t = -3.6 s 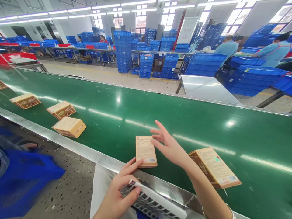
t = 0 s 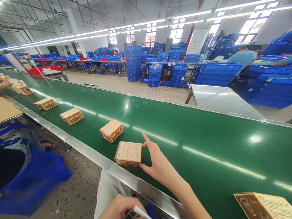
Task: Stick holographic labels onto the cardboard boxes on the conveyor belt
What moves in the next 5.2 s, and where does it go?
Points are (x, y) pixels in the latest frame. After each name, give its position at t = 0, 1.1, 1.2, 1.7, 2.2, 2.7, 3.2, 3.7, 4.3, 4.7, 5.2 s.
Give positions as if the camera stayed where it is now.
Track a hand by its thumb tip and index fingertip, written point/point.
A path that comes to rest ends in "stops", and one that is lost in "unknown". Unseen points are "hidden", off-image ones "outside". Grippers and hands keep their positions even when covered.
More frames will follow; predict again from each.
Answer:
holographic label sheet: (137, 214) outside outside outside outside outside outside outside outside outside outside
tan and brown cardboard box: (129, 153) (165, 167) (169, 168) (180, 175) (198, 184) hidden hidden hidden hidden hidden hidden
left hand: (146, 214)/outside outside outside outside outside (149, 187)/(146, 185) (149, 212)/(147, 218) outside/(160, 215) (161, 218)/outside (163, 218)/outside (163, 214)/outside
right hand: (142, 167)/(141, 135) (178, 157)/(172, 160) (178, 160)/(174, 165) (183, 166)/(184, 175) (206, 168)/(209, 164) outside/(188, 195) outside outside outside outside outside/(184, 218)

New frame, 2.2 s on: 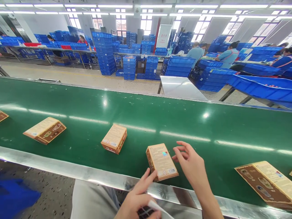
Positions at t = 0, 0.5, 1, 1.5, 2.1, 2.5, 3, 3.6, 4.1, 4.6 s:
holographic label sheet: (151, 212) (143, 205) (140, 215) outside outside outside outside outside (162, 214) outside
tan and brown cardboard box: (162, 162) (268, 188) stops
tan and brown cardboard box: (114, 138) (114, 138) (114, 138) (114, 138) (114, 138) (114, 138) (114, 138) (181, 150) (162, 159) (170, 162)
left hand: (163, 215)/(164, 218) (125, 179)/(124, 177) (128, 201)/(126, 206) (132, 206)/(138, 198) (140, 200)/(141, 209) (141, 200)/(142, 212) (140, 196)/(140, 211) outside (158, 206)/(161, 215) (171, 211)/outside
right hand: (172, 146)/(174, 142) (160, 201)/(158, 172) (153, 200)/(155, 209) (145, 203)/(146, 218) (155, 196)/(154, 203) (160, 196)/(159, 204) (162, 192)/(155, 193) (178, 148)/(193, 135) (168, 147)/(165, 149) (176, 150)/(174, 153)

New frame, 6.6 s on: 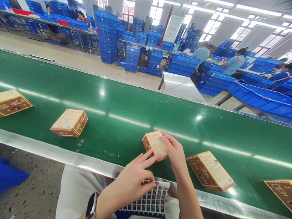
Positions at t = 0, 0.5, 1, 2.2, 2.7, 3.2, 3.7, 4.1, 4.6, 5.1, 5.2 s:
holographic label sheet: (148, 198) (156, 202) (150, 199) (137, 198) (133, 188) (143, 192) (143, 189) (133, 201) (122, 186) (119, 175) (120, 178)
tan and brown cardboard box: (156, 145) (165, 148) (195, 167) (195, 167) (195, 167) (195, 167) (195, 167) (195, 167) hidden hidden hidden
tan and brown cardboard box: (69, 123) (69, 123) (69, 123) (110, 137) (115, 140) (126, 143) (140, 146) (200, 169) stops
tan and brown cardboard box: (14, 103) (14, 103) (14, 103) (14, 103) (14, 103) (14, 103) (14, 103) (14, 103) (14, 103) (85, 138) (87, 139)
left hand: (152, 184)/(153, 190) (161, 188)/(161, 195) (151, 184)/(152, 190) (133, 200)/(134, 200) (127, 181)/(127, 185) (136, 187)/(136, 191) (137, 180)/(138, 183) (132, 189)/(137, 180) (114, 173)/(112, 177) (109, 163)/(107, 167) (111, 166)/(110, 170)
right hand: (161, 135)/(159, 139) (169, 139)/(169, 143) (183, 143)/(182, 140) (124, 126)/(128, 117) (130, 127)/(131, 131) (139, 131)/(142, 135) (153, 139)/(153, 137) (139, 173)/(134, 179) (146, 149)/(145, 148) (129, 130)/(130, 127) (127, 128)/(129, 126)

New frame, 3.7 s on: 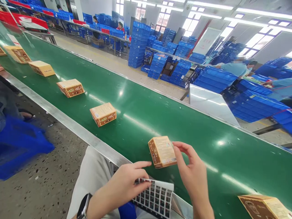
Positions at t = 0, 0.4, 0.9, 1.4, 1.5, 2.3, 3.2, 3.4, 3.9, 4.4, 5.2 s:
holographic label sheet: (153, 197) (142, 205) (135, 185) (133, 173) (133, 177) (142, 189) (153, 196) (145, 197) (142, 203) (145, 200) (142, 196)
tan and brown cardboard box: (162, 151) (244, 200) (244, 200) (244, 200) (244, 200) (244, 200) (244, 200) (244, 200) (244, 200) (244, 200) hidden
tan and brown cardboard box: (104, 114) (104, 114) (104, 114) (129, 130) (130, 130) (144, 138) (160, 148) (267, 211) stops
left hand: (147, 185)/(149, 189) (142, 193)/(148, 186) (129, 170)/(126, 173) (125, 158)/(123, 161) (126, 162)/(125, 166) (135, 176)/(139, 181) (144, 183)/(147, 187) (140, 181)/(142, 184) (140, 185)/(140, 191) (140, 188)/(140, 192) (137, 173)/(134, 183)
right hand: (173, 149)/(171, 147) (153, 179)/(145, 183) (165, 157)/(163, 156) (149, 133)/(149, 131) (148, 131)/(148, 129) (149, 130)/(147, 131) (170, 141)/(170, 140) (153, 175)/(150, 173) (157, 182)/(150, 183) (154, 184)/(154, 193) (166, 180)/(162, 183)

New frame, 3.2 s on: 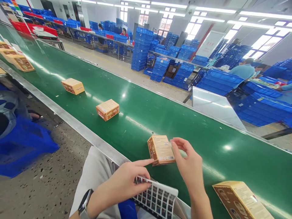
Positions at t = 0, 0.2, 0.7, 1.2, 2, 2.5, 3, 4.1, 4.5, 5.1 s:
holographic label sheet: (154, 198) (147, 199) (143, 204) (146, 202) (144, 198) (130, 201) (147, 198) (162, 216) (154, 209) (149, 203)
tan and brown cardboard box: (162, 150) (275, 218) stops
tan and brown cardboard box: (108, 109) (108, 109) (108, 109) (108, 109) (108, 109) (141, 129) (145, 148) (165, 160) (215, 188) (215, 188)
left hand: (146, 184)/(149, 188) (142, 182)/(144, 186) (142, 186)/(141, 192) (142, 189)/(141, 193) (139, 174)/(136, 184) (141, 218)/(142, 215) (138, 192)/(140, 195) (153, 215)/outside (147, 194)/(146, 200) (149, 180)/(146, 193)
right hand: (172, 142)/(172, 142) (155, 176)/(151, 174) (159, 184)/(152, 185) (156, 185)/(156, 195) (168, 182)/(163, 185) (141, 130)/(152, 114) (153, 134)/(152, 131) (172, 151)/(175, 152) (182, 172)/(179, 168) (166, 190)/(160, 191)

